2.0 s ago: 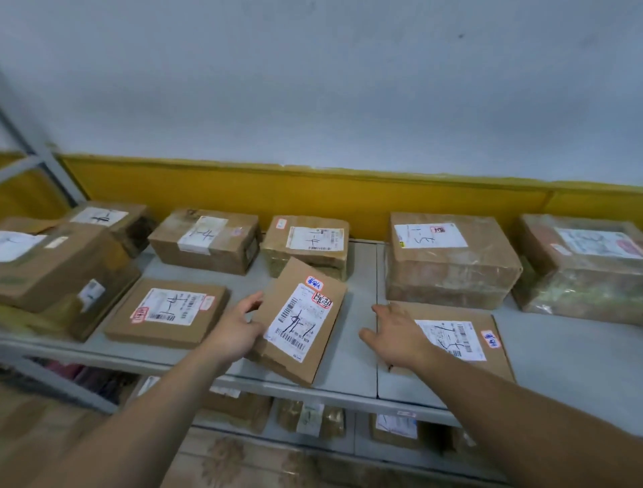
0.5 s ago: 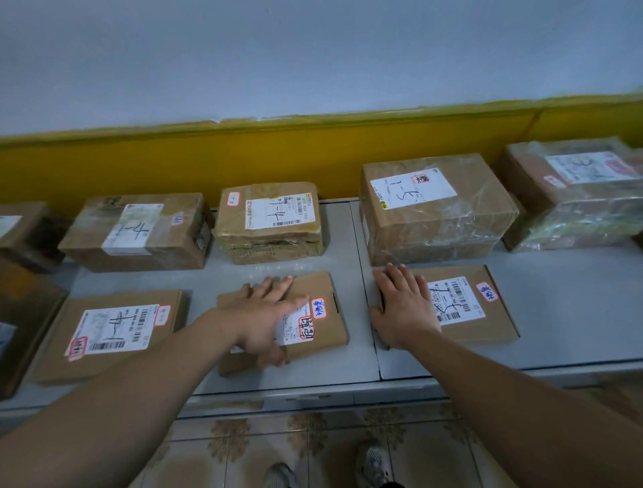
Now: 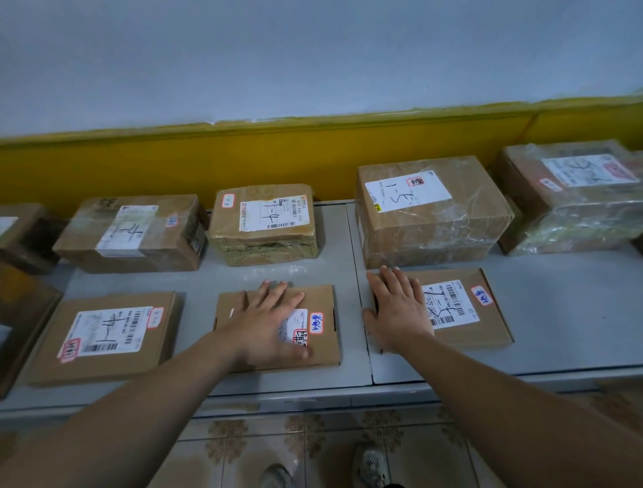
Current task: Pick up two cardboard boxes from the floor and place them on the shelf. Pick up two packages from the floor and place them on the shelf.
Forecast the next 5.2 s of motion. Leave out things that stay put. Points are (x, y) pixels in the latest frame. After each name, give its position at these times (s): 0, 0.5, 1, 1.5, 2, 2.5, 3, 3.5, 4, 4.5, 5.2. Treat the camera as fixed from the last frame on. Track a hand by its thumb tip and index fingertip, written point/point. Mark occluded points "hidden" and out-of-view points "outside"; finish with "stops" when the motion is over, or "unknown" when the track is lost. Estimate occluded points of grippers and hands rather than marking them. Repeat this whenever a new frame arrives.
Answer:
pink box: hidden hidden hidden (33, 373) (33, 373) (33, 373) (33, 373) (33, 373) (33, 373) (33, 371) (2, 356)
left hand: (311, 353)/(300, 286) (325, 333)/(295, 279) (252, 326)/(236, 278) outside outside outside outside outside outside (14, 381)/(22, 365) outside
right hand: (366, 303)/(370, 266) (365, 304)/(370, 265) (312, 290)/(323, 257) outside outside outside outside outside outside (46, 362)/(54, 359) (28, 357)/(25, 356)

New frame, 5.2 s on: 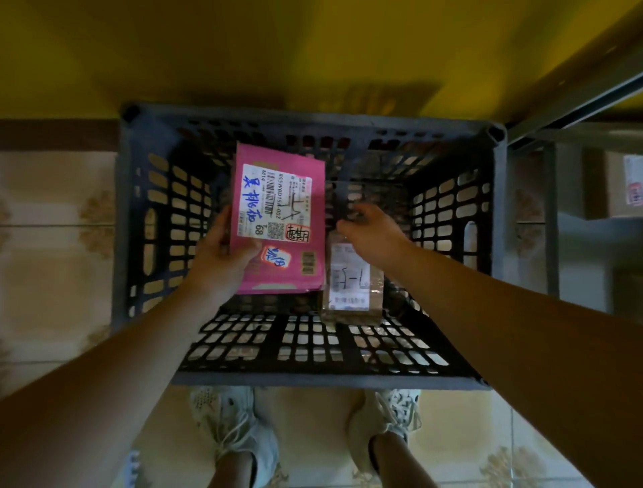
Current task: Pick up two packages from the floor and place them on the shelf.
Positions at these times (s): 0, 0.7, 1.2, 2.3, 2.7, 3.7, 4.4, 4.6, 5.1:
pink box: (279, 218) (276, 257) (261, 253) hidden hidden hidden hidden hidden hidden
small taped brown parcel marked 1-5: (354, 278) (341, 274) (331, 262) hidden hidden hidden hidden hidden hidden
left hand: (263, 241)/(250, 204) (259, 262)/(255, 237) (247, 264)/(238, 232) unknown
right hand: (337, 223)/(335, 221) (341, 274)/(353, 263) (328, 256)/(362, 222) unknown

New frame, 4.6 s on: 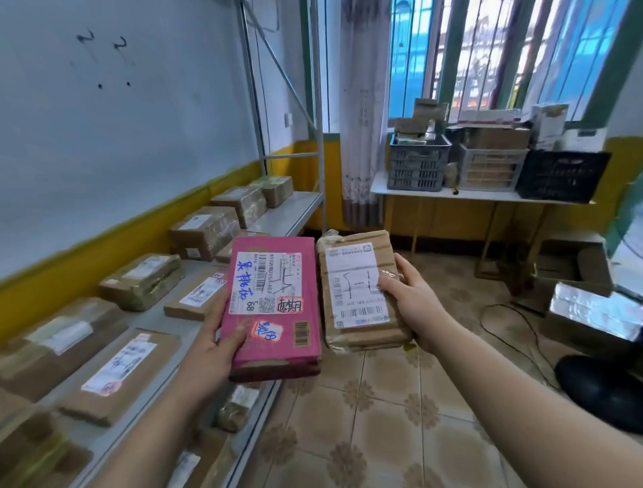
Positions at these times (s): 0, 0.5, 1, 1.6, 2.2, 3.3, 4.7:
pink box: (273, 304) (307, 233) (293, 198) (256, 212) (261, 216) (283, 201) (284, 205)
small taped brown parcel marked 1-5: (362, 290) (363, 231) (340, 200) (284, 203) (284, 211) (310, 192) (298, 195)
left hand: (247, 318)/(232, 284) (293, 237)/(276, 219) (280, 204)/(270, 191) (250, 217)/(231, 207) (255, 221)/(238, 211) (278, 200)/(268, 197) (293, 208)/(275, 200)
right hand: (375, 276)/(389, 251) (373, 216)/(379, 202) (345, 186)/(351, 177) (290, 189)/(287, 183) (290, 197)/(286, 193) (314, 180)/(315, 180) (292, 186)/(288, 185)

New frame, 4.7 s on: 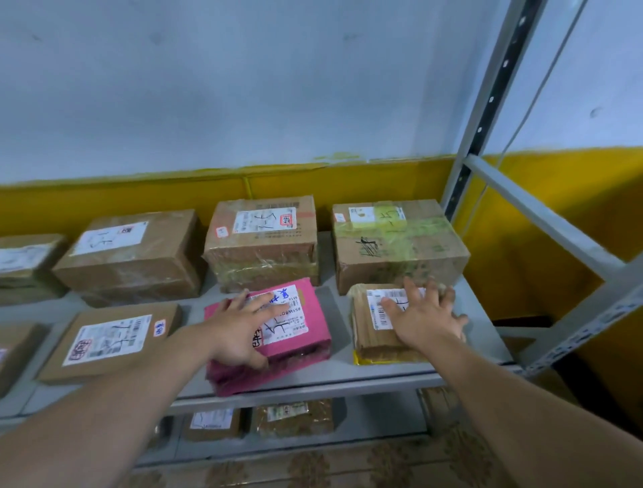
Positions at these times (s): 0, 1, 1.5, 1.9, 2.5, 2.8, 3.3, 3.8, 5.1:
small taped brown parcel marked 1-5: (397, 322) (400, 324) (403, 322) (403, 325) (409, 320) stops
left hand: (271, 362)/(285, 297) (304, 360)/(302, 289) (330, 325)/(301, 281) (328, 315)/(300, 277) (333, 301)/(310, 271) (330, 300)/(310, 271) (326, 328)/(295, 292) (322, 334)/(294, 296) (405, 326)/(366, 289)
right hand: (386, 295)/(407, 276) (383, 298)/(411, 275) (387, 297)/(412, 272) (389, 299)/(413, 274) (391, 252)/(403, 228) (391, 244)/(395, 226) (370, 306)/(376, 273) (371, 306)/(381, 272) (402, 291)/(405, 266)

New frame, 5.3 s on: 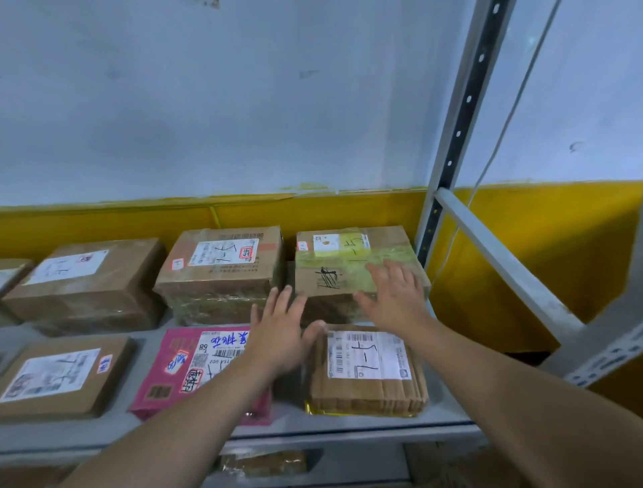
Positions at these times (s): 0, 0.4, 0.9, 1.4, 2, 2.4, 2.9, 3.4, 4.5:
pink box: (206, 372) (206, 372) (217, 371) stops
left hand: (320, 315)/(304, 286) (328, 305)/(312, 276) (248, 344)/(236, 316) (183, 388)/(174, 352) (177, 390)/(174, 353) (173, 346)/(165, 310) (200, 274)/(185, 254) (197, 279)/(180, 257) (43, 284)/(45, 269)
right hand: (356, 288)/(368, 259) (370, 280)/(383, 265) (331, 284)/(348, 263) (218, 360)/(243, 319) (218, 360)/(244, 319) (219, 317)/(243, 283) (234, 261)/(254, 241) (233, 266)/(253, 244) (103, 282)/(127, 264)

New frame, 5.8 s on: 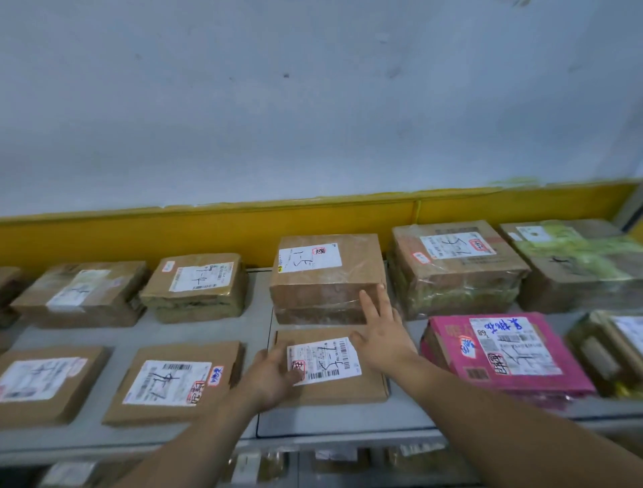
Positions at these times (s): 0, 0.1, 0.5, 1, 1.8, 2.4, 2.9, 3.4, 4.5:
flat cardboard box marked 1-4: (176, 381) (176, 381) (176, 381) (176, 381) (189, 379) (187, 375) (182, 374) stops
left hand: (304, 369)/(291, 336) (306, 385)/(291, 349) (303, 401)/(289, 360) (303, 396)/(294, 360) (147, 407)/(139, 372) (146, 385)/(145, 346) (169, 293)/(161, 275) (182, 293)/(177, 275) (15, 386)/(20, 351)
right hand: (352, 330)/(363, 289) (349, 360)/(362, 324) (353, 386)/(365, 353) (352, 373)/(367, 349) (205, 381)/(231, 353) (205, 360)/(232, 335) (208, 280)/(233, 261) (223, 281)/(244, 263) (59, 366)/(98, 336)

